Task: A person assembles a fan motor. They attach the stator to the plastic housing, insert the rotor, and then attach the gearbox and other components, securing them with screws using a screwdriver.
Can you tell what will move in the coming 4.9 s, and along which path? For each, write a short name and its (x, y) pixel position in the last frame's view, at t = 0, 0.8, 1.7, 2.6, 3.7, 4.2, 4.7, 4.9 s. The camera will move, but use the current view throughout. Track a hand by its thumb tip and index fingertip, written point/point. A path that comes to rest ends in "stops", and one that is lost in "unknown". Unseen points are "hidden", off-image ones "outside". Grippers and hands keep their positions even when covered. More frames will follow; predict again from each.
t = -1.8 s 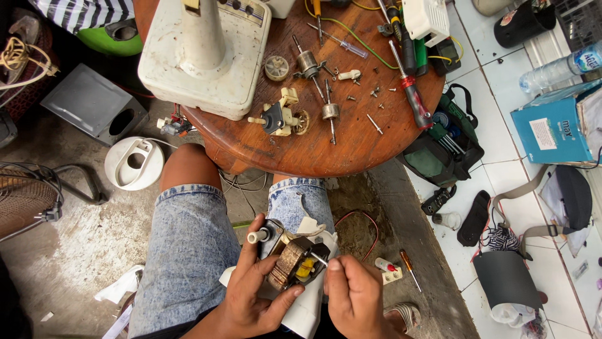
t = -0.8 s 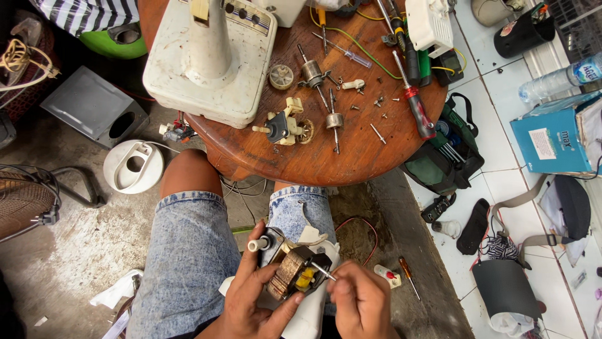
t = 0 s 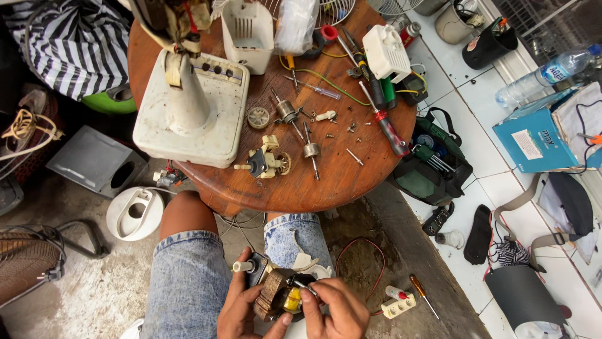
fan motor stator with yellow coil and gearbox: (274, 292) (270, 278) (271, 282) (263, 280) (285, 303) (285, 297) (293, 294) (290, 293)
black motor bracket with metal pin: (305, 283) (316, 288) (295, 293) (328, 261) (299, 244) (269, 292) (269, 296) (271, 296)
long silver screw: (304, 286) (315, 260) (292, 267) (346, 258) (299, 259) (271, 324) stops
left hand: (290, 312)/(273, 289) (274, 300)/(261, 266) (281, 310)/(260, 276) (267, 304)/(258, 287) (286, 329)/(247, 259) (287, 322)/(266, 267) (292, 309)/(273, 272) (293, 309)/(274, 270)
right hand: (304, 287)/(309, 287) (325, 263)/(318, 257) (301, 265)/(310, 271) (354, 267)/(352, 258) (308, 270)/(304, 270) (281, 325)/(290, 330) outside/(284, 318) outside/(283, 316)

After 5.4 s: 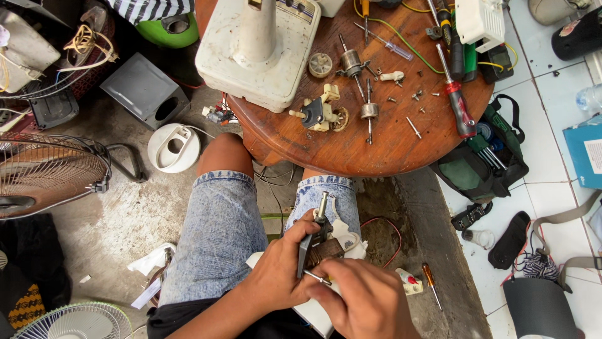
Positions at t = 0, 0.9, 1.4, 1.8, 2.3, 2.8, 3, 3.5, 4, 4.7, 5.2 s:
fan motor stator with yellow coil and gearbox: (325, 250) (321, 250) (313, 246) (318, 247) (318, 246) (317, 245) (314, 225) (315, 240) (310, 238) (303, 233) (307, 231)
black motor bracket with metal pin: (306, 249) (297, 248) (294, 249) (294, 246) (292, 245) (291, 242) (288, 239) (289, 238) (285, 237) (277, 231) (271, 222)
long silver screw: (317, 277) (314, 273) (308, 275) (317, 271) (313, 272) (314, 270) (312, 268) (309, 263) (308, 265) (306, 269) (296, 260)
left hand: (325, 269)/(313, 227) (319, 266)/(304, 224) (320, 266)/(300, 224) (311, 268)/(299, 222) (317, 267)/(297, 221) (310, 264)/(296, 219) (312, 261)/(296, 217) (315, 263)/(296, 215) (311, 261)/(291, 216) (306, 243)/(279, 212) (299, 229)/(276, 206)
right hand: (308, 292)/(322, 266) (320, 285)/(315, 278) (318, 294)/(323, 260) (312, 282)/(321, 259) (325, 279)/(312, 271) (308, 285)/(328, 269) (315, 288)/(305, 257) (298, 271)/(326, 262) (295, 266)/(321, 270) (308, 261)/(310, 255) (313, 276)/(301, 265)

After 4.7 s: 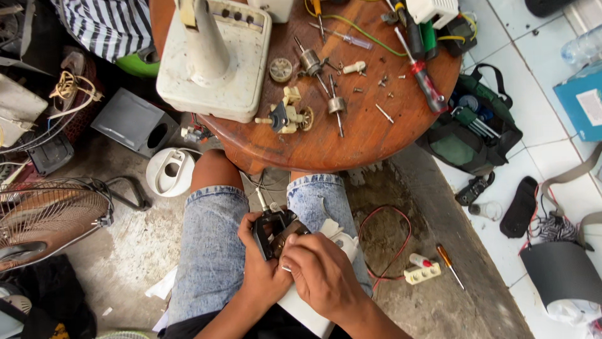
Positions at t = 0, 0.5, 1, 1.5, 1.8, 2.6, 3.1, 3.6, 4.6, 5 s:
fan motor stator with yellow coil and gearbox: (287, 234) (292, 231) (296, 243) (296, 244) (294, 247) (294, 250) (295, 252) (298, 275) (309, 279) (305, 252)
black motor bracket with metal pin: (261, 236) (255, 229) (253, 230) (255, 238) (262, 249) (264, 258) (265, 261) (258, 287) (277, 300) (273, 268)
long silver screw: (286, 268) (274, 261) (323, 236) (314, 244) (315, 246) (318, 251) (319, 253) (322, 277) (326, 265) (328, 261)
left hand: (290, 243)/(261, 218) (283, 231)/(259, 212) (280, 235)/(258, 214) (284, 241)/(260, 219) (296, 253)/(265, 231) (297, 260)/(268, 242) (298, 264)/(267, 249) (301, 298)/(271, 257) (312, 300)/(292, 261) (291, 271)/(270, 257)
right hand: (287, 260)/(288, 254) (291, 274)/(280, 266) (331, 242)/(326, 234) (322, 246)/(324, 248) (317, 255)/(316, 255) (319, 255)/(323, 258) (318, 260)/(324, 255) (321, 278)/(322, 275) (333, 284)/(332, 288) (332, 268)/(336, 273)

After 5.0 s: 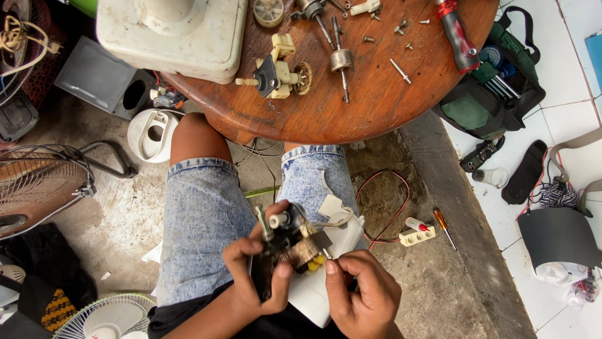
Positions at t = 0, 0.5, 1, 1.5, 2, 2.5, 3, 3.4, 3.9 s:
fan motor stator with yellow coil and gearbox: (301, 247) (293, 232) (296, 234) (295, 234) (292, 234) stops
black motor bracket with metal pin: (262, 266) (244, 249) (247, 252) (247, 249) (246, 251) (239, 249) stops
long silver screw: (327, 255) (301, 274) (299, 274) (293, 274) hidden hidden hidden hidden (288, 269)
left hand: (284, 270)/(258, 253) (265, 239)/(250, 227) (267, 242)/(252, 228) (266, 239)/(251, 228) (264, 238)/(251, 229) (243, 242)/(250, 226) (247, 240)/(252, 224) (247, 235)/(249, 220) (247, 234)/(250, 219)
right hand: (333, 265)/(337, 269) (311, 288)/(317, 295) (311, 285)/(317, 292) (295, 283)/(298, 269) (285, 277)/(300, 279) (288, 276)/(297, 283) (285, 278)/(297, 278) (284, 276)/(296, 276) (291, 278)/(295, 275)

